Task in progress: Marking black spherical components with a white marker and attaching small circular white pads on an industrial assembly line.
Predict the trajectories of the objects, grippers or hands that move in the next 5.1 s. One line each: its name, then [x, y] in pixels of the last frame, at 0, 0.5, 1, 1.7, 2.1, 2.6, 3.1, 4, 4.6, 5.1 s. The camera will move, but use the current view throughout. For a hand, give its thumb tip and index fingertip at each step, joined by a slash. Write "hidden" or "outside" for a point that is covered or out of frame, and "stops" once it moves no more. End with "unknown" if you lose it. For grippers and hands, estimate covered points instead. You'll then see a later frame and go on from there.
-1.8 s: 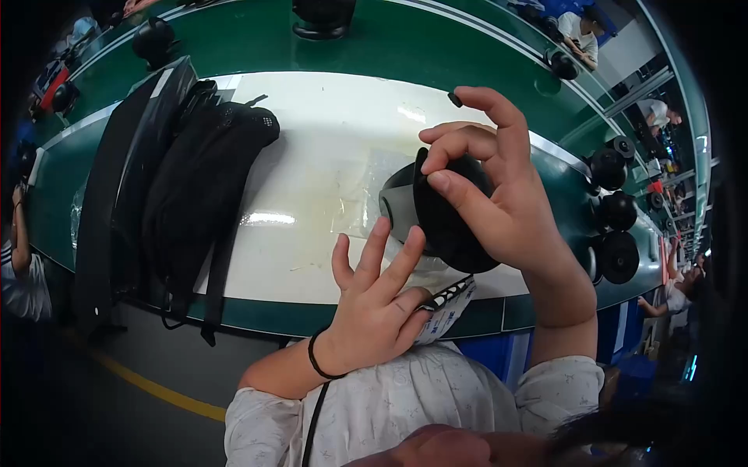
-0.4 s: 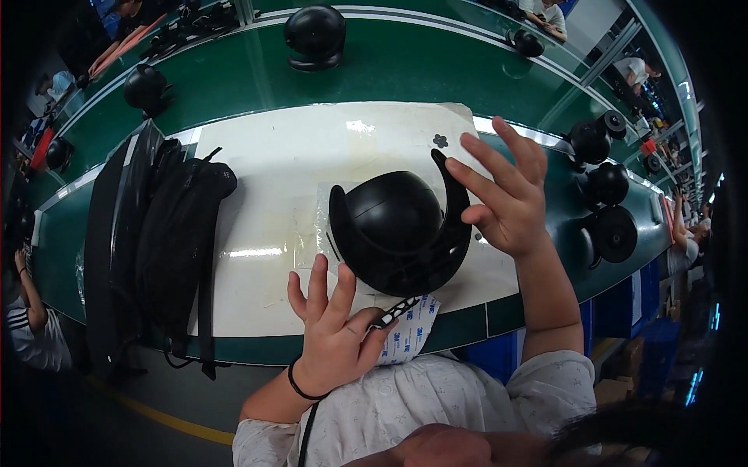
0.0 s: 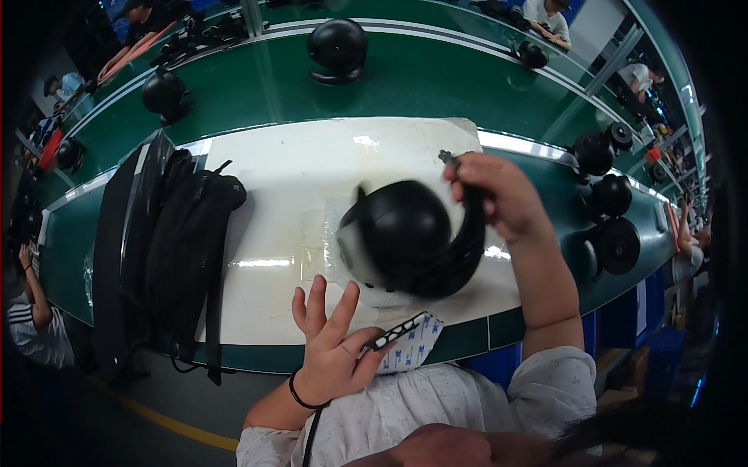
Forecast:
black spherical device with crescent base: [409, 237] [505, 79] [585, 151] stops
black spherical device with crescent base: [338, 49] [338, 49] [338, 49] [425, 141] [403, 246] stops
sheet of black adhesive pads with 3M backing: [409, 341] [390, 343] [379, 340] [374, 342] [382, 345] [407, 359] [405, 359] [411, 394] [417, 337] [420, 337]
left hand: [385, 342]/[377, 333] [364, 344]/[355, 335] [356, 343]/[347, 332] [351, 335]/[351, 317] [356, 343]/[350, 327] [396, 349]/[381, 342] [390, 342]/[386, 334] [408, 375]/[383, 374] [392, 324]/[393, 313] [396, 319]/[401, 302]
right hand: [466, 166]/[446, 176] [475, 112]/[468, 110] [421, 97]/[418, 96] [465, 98]/[455, 108] [451, 207]/[454, 173] [424, 347]/[418, 321] [435, 355]/[428, 352] [423, 395]/[421, 435] [450, 273]/[449, 201] [461, 300]/[486, 243]

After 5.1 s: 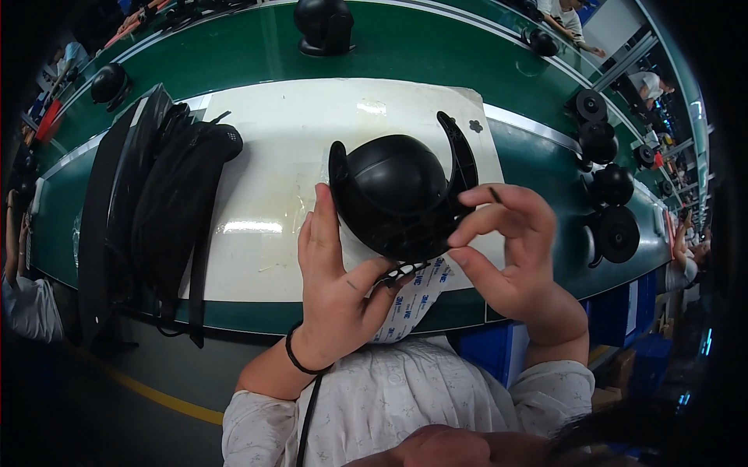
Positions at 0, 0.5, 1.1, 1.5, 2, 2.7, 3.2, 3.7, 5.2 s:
sheet of black adhesive pads with 3M backing: [413, 298] [413, 298] [415, 297] [412, 297] [410, 323] [403, 319] [398, 321] [399, 324] [395, 313]
left hand: [388, 277]/[393, 259] [393, 277]/[393, 261] [398, 277]/[393, 262] [397, 277]/[392, 263] [392, 310]/[378, 299] [388, 311]/[386, 302] [384, 313]/[385, 302] [390, 315]/[382, 305] [385, 296]/[366, 286]
right hand: [458, 256]/[487, 189] [450, 269]/[462, 257] [475, 209]/[473, 203] [478, 211]/[479, 199] [426, 334]/[436, 296] [417, 313]/[419, 295] [435, 314]/[432, 316] [421, 318]/[423, 316] [414, 256]/[428, 203]

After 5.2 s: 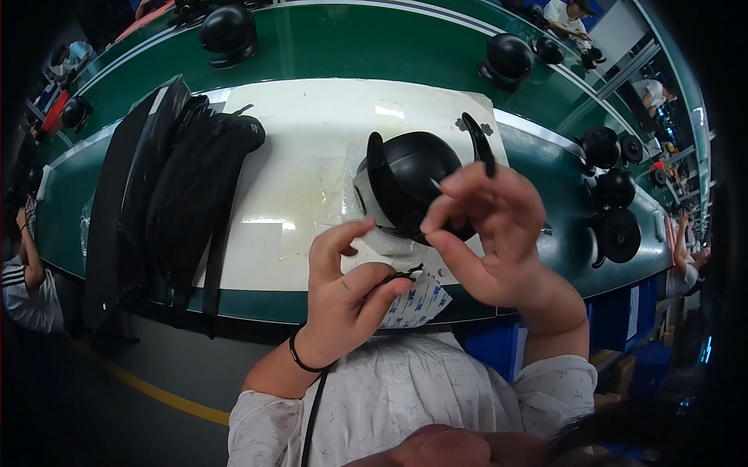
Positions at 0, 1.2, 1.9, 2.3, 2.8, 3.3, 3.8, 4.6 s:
black spherical device with crescent base: [416, 182] [402, 186] [425, 184] [439, 170] [479, 136] [537, 56] [560, 68] [560, 68]
black spherical device with crescent base: [508, 60] [508, 60] [508, 60] [508, 60] [508, 60] [508, 60] [599, 93] [613, 149]
sheet of black adhesive pads with 3M backing: [416, 299] [413, 293] [415, 293] [413, 297] [410, 298] [389, 300] [375, 299] [383, 295]
left hand: [407, 283]/[389, 273] [411, 275]/[391, 266] [409, 278]/[389, 267] [402, 279]/[382, 271] [397, 280]/[375, 269] [365, 268]/[344, 270] [351, 254]/[335, 264] [356, 260]/[343, 262]
right hand: [438, 242]/[460, 187] [412, 166]/[408, 76] [494, 127]/[492, 121] [486, 142]/[483, 142] [482, 130]/[452, 136] [478, 78]/[481, 82] [538, 97]/[549, 96] [533, 173]/[543, 158]

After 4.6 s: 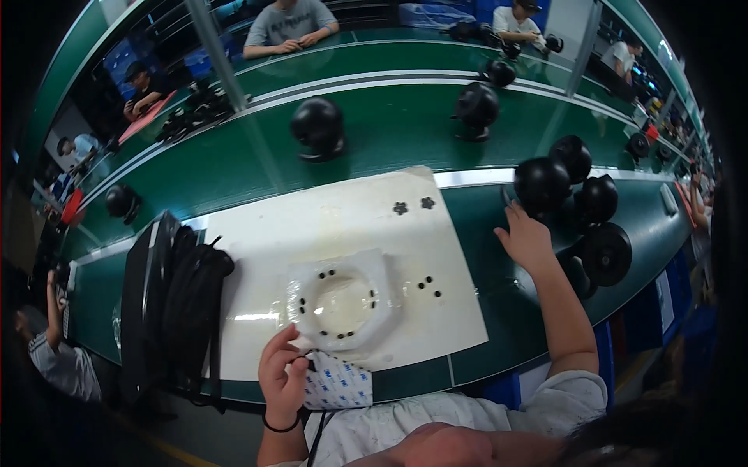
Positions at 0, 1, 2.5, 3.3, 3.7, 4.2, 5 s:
black spherical device with crescent base: [318, 126] [337, 295] [321, 311] stops
sheet of black adhesive pads with 3M backing: [335, 382] [331, 385] [352, 400] [350, 415] [350, 413] [312, 403] [270, 376]
left hand: [306, 358]/[302, 358] [309, 368]/[309, 374] [334, 390]/[333, 383] [342, 392]/[337, 381] [343, 393]/[338, 382] [295, 401]/[282, 389] [265, 420]/[251, 403]
right hand: [493, 226]/[503, 204] [359, 243]/[357, 247] [358, 395]/[341, 386] [359, 388]/[331, 365] [359, 384]/[333, 373] [350, 400]/[317, 365] [342, 446]/[388, 431]

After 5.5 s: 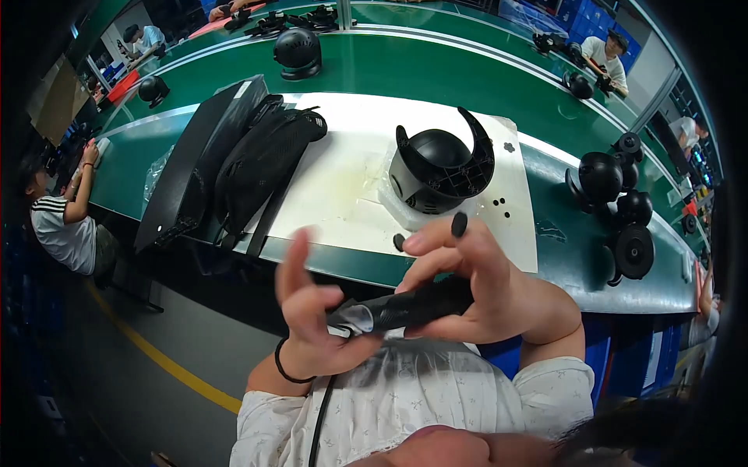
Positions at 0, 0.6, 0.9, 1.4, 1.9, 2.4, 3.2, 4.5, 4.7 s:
sheet of black adhesive pads with 3M backing: [403, 311] [425, 273] [423, 267] [450, 243] [457, 239] stops
left hand: [386, 320]/[348, 278] [408, 280]/[409, 259] [412, 271]/[413, 257] [435, 236]/[436, 223] [436, 233]/[444, 218] [435, 231]/[444, 219] [442, 227]/[443, 216] stops
right hand: [417, 330]/[421, 240] [438, 275]/[442, 211] [439, 296]/[440, 271] [482, 180]/[506, 103] [482, 191]/[500, 115] [483, 182]/[502, 100] [493, 202]/[500, 141] [497, 169]/[496, 168] [497, 173]/[499, 170]

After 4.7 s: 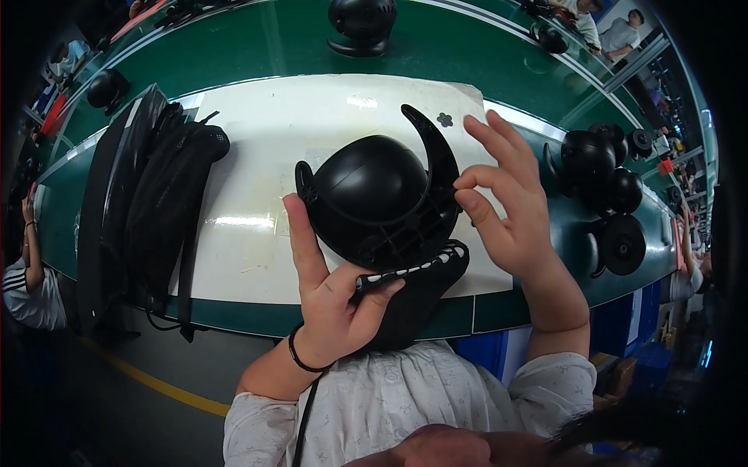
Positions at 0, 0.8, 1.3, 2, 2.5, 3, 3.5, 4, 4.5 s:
black spherical device with crescent base: [379, 198] [380, 197] [380, 197] [380, 197] [375, 194] [389, 192] [380, 203] [394, 197] [390, 202]
sheet of black adhesive pads with 3M backing: [415, 292] [395, 317] [397, 314] [376, 326] [398, 307] stops
left hand: [394, 273]/[383, 263] [382, 310]/[350, 297] [381, 309]/[352, 302] [382, 306]/[354, 300] [389, 299]/[359, 298] [392, 298]/[362, 293] [393, 299]/[366, 292] [385, 297]/[363, 289] [383, 295]/[361, 284]
right hand: [463, 197]/[465, 188] [440, 303]/[443, 281] [440, 313]/[450, 312] [405, 309]/[408, 310] [399, 251]/[388, 182] [401, 230]/[395, 129] [348, 185]/[308, 109] [459, 135]/[461, 133] [441, 138]/[441, 127]

